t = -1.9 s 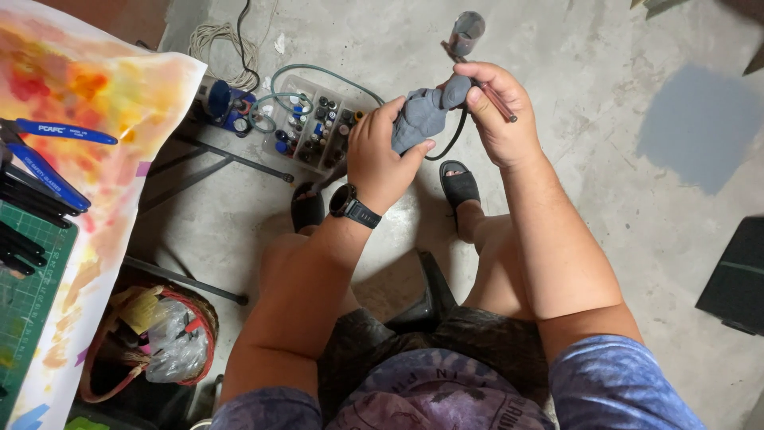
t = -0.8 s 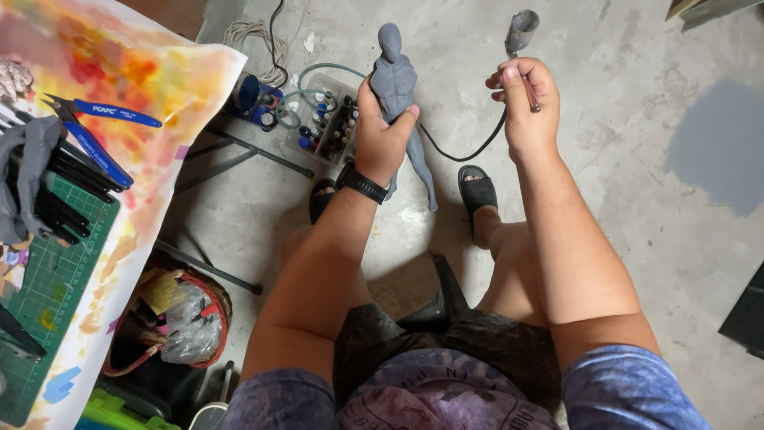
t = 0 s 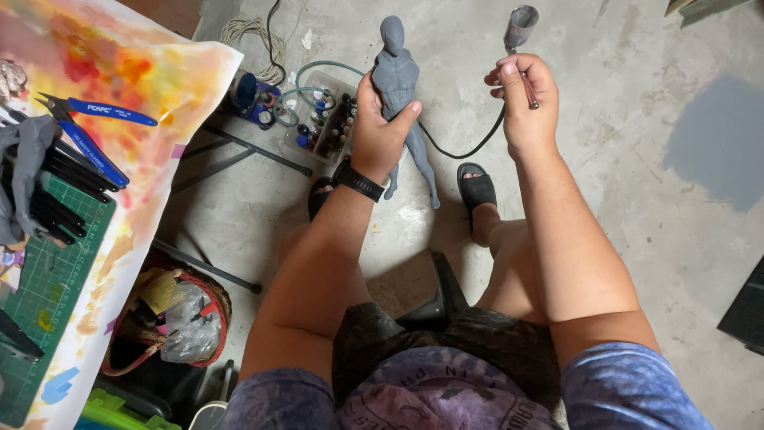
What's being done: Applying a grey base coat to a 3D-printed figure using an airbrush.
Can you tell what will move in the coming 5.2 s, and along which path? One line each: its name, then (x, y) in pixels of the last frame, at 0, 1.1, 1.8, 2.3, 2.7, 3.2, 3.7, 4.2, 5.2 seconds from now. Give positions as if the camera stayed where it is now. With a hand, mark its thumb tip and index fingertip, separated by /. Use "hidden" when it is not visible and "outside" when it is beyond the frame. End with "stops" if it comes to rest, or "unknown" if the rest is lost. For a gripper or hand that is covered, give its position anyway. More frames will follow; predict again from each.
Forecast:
grey 3D-printed humanoid figure: (399, 103) (401, 102) (400, 103) (394, 107) (393, 111) (395, 105) (391, 100) (392, 97) (414, 111)
left hand: (415, 104)/(386, 66) (417, 103)/(394, 66) (394, 92)/(399, 75) (399, 90)/(394, 90) (384, 82)/(393, 87) (391, 85)/(398, 83) (387, 83)/(384, 77) (384, 80)/(390, 72) (424, 113)/(420, 77)

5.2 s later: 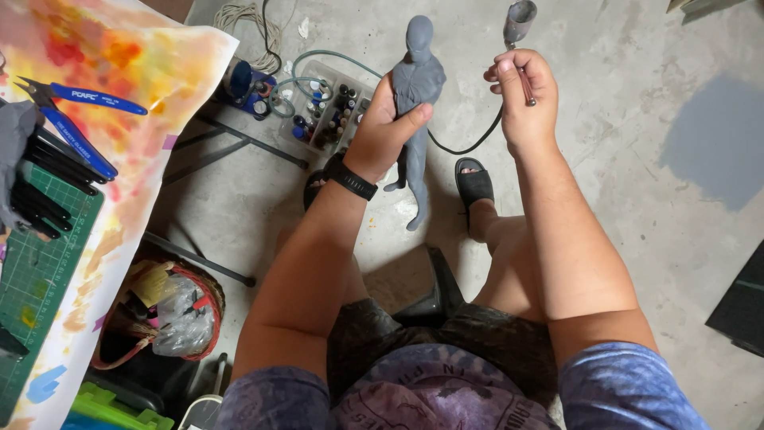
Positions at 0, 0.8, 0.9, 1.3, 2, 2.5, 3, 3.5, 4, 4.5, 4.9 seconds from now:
grey 3D-printed humanoid figure: (415, 105) (413, 103) (412, 102) (414, 105) (410, 93) (419, 91) stops
red and silver airbrush with paint cup and hose: (521, 68) (518, 68) (518, 68) (517, 68) (557, 69) (518, 134) (503, 138) (498, 139) (500, 136) (496, 137) (493, 138)
left hand: (426, 107)/(421, 70) (422, 103)/(419, 72) (420, 101)/(418, 70) (414, 102)/(425, 85) (422, 102)/(414, 64) (433, 105)/(419, 76) (438, 106)/(423, 76) (440, 106)/(423, 74) (439, 107)/(423, 74) (444, 107)/(421, 75) (446, 108)/(420, 70)
right hand: (505, 62)/(498, 65) (502, 62)/(495, 65) (502, 63)/(496, 66) (502, 63)/(496, 66) (545, 64)/(550, 45) (506, 132)/(521, 111) (490, 136)/(506, 121) (486, 137)/(503, 128) (488, 134)/(506, 114) (484, 135)/(499, 125) (479, 137)/(496, 126)

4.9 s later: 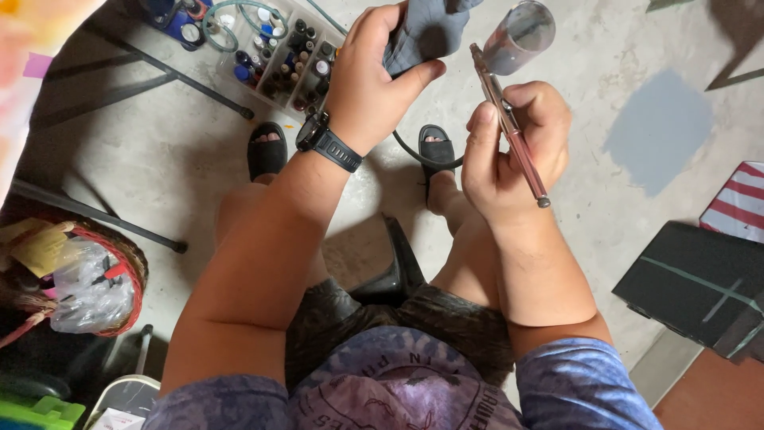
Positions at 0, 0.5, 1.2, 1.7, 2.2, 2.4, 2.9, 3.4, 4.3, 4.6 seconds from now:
grey 3D-printed humanoid figure: (414, 39) (415, 42) (414, 46) (411, 44) (412, 43) (412, 43) (411, 40) (393, 45) (423, 43) (425, 44)
red and silver airbrush with paint cup and hose: (506, 115) (497, 111) (500, 106) (502, 104) (503, 102) (495, 101) (493, 102) (535, 105) (499, 118) (508, 117)
left hand: (438, 68)/(412, 12) (439, 68)/(404, 11) (428, 69)/(407, 9) (419, 65)/(411, 9) (416, 66)/(409, 10) (416, 66)/(411, 10) (419, 67)/(403, 7) (402, 34)/outside (413, 60)/(431, 7) (413, 61)/(430, 10)
right hand: (490, 112)/(511, 100) (483, 108)/(504, 93) (486, 103)/(506, 91) (490, 99)/(505, 87) (488, 96)/(508, 84) (483, 100)/(502, 85) (479, 96)/(495, 83) (521, 98)/(542, 76) (486, 111)/(499, 106) (494, 109)/(510, 102)

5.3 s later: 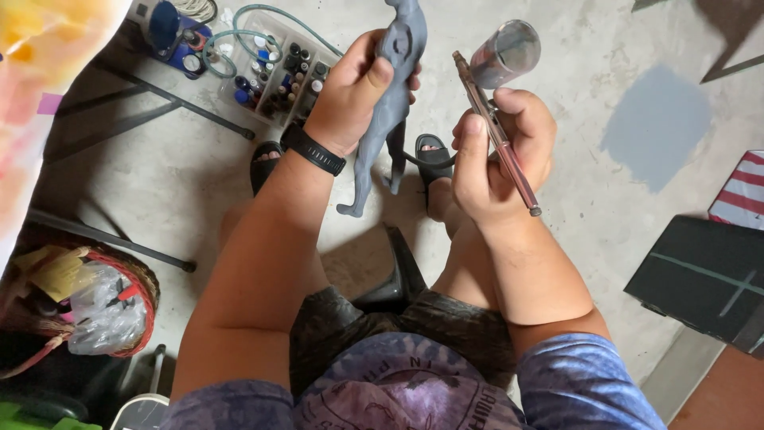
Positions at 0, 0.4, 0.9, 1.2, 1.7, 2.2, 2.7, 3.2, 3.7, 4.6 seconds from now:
grey 3D-printed humanoid figure: (393, 93) (385, 89) (386, 86) (388, 88) (387, 97) (389, 98) (394, 88) (398, 81) (396, 78) (384, 58)
red and silver airbrush with paint cup and hose: (492, 123) (491, 117) (517, 108) (524, 101) (525, 94) (534, 83) (541, 79) (544, 79) (542, 79) (522, 100)
left hand: (388, 62)/(405, 43) (391, 63)/(388, 42) (389, 61)/(388, 41) (396, 74)/(398, 49) (405, 101)/(403, 60) (408, 96)/(395, 72) (414, 106)/(400, 75) (413, 96)/(401, 75) (408, 89)/(405, 71) (390, 80)/(391, 36)
right hand: (478, 120)/(502, 100) (477, 115)/(501, 94) (502, 103)/(524, 82) (510, 96)/(532, 76) (511, 88)/(531, 68) (523, 78)/(542, 57) (529, 73)/(550, 53) (533, 73)/(552, 52) (531, 74)/(550, 53) (511, 96)/(528, 78)

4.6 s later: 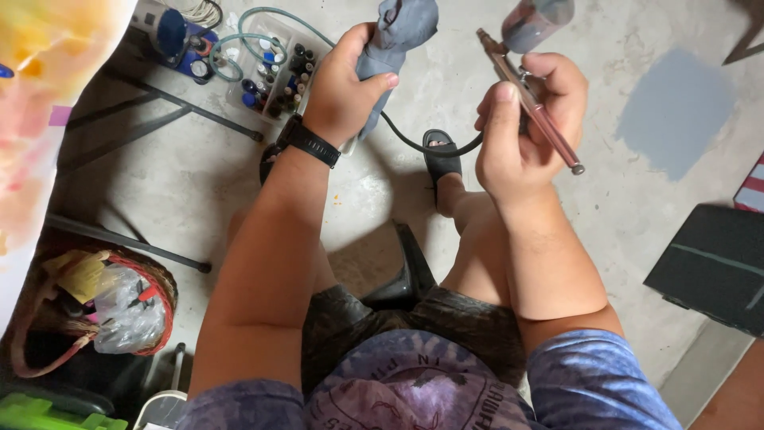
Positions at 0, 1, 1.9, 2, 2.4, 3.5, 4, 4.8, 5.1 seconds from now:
grey 3D-printed humanoid figure: (384, 55) (389, 53) (381, 42) (382, 42) (383, 43) (386, 58) (389, 69) (387, 81) (392, 86)
red and silver airbrush with paint cup and hose: (523, 92) (495, 109) (511, 104) (517, 99) (517, 97) (523, 115) (511, 122) stops
left hand: (391, 77)/(390, 32) (391, 81)/(390, 30) (373, 64)/(374, 13) (367, 64)/(374, 14) (366, 67)/(375, 16) (394, 83)/(389, 35) (398, 93)/(395, 51) (399, 112)/(405, 68) (407, 120)/(405, 70)
right hand: (511, 88)/(528, 69) (481, 105)/(499, 95) (496, 98)/(514, 88) (503, 93)/(519, 84) (501, 92)/(521, 82) (505, 110)/(527, 84) (495, 120)/(511, 107) (500, 121)/(515, 109) (495, 119)/(512, 102)

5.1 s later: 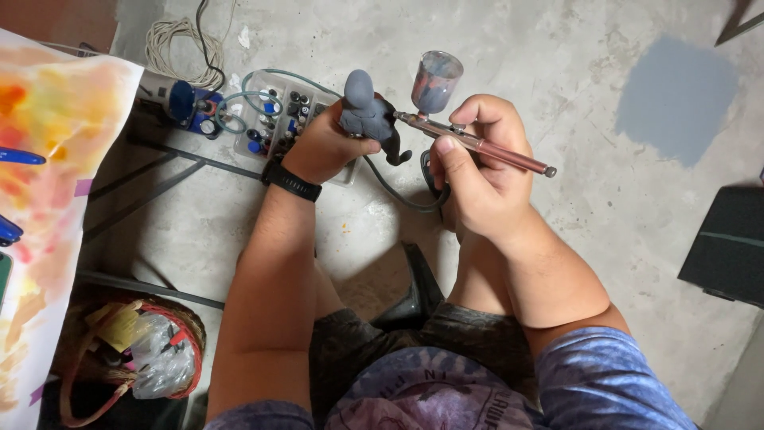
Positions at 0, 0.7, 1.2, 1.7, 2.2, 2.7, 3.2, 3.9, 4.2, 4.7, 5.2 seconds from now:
grey 3D-printed humanoid figure: (368, 119) (358, 94) (348, 89) (272, 84) (296, 79) (303, 81) (307, 79) (310, 78) (309, 78) (302, 78) (301, 78)
red and silver airbrush with paint cup and hose: (462, 137) (470, 95) (469, 93) (475, 87) (474, 84) (473, 83) (473, 84) (472, 84) stops
left hand: (385, 148)/(378, 103) (372, 122)/(366, 80) (361, 114)/(354, 73) (285, 94)/(278, 65) (309, 103)/(294, 60) (311, 105)/(303, 61) (309, 106)/(316, 60) (305, 101)/(317, 67) (303, 99)/(321, 69) (289, 93)/(315, 58) (285, 85)/(314, 56)
right hand: (444, 138)/(455, 122) (459, 93)/(469, 71) (459, 91)/(470, 69) (465, 86)/(474, 68) (462, 82)/(471, 64) (461, 83)/(469, 66) (461, 82)/(470, 65) (459, 83)/(468, 65) stops

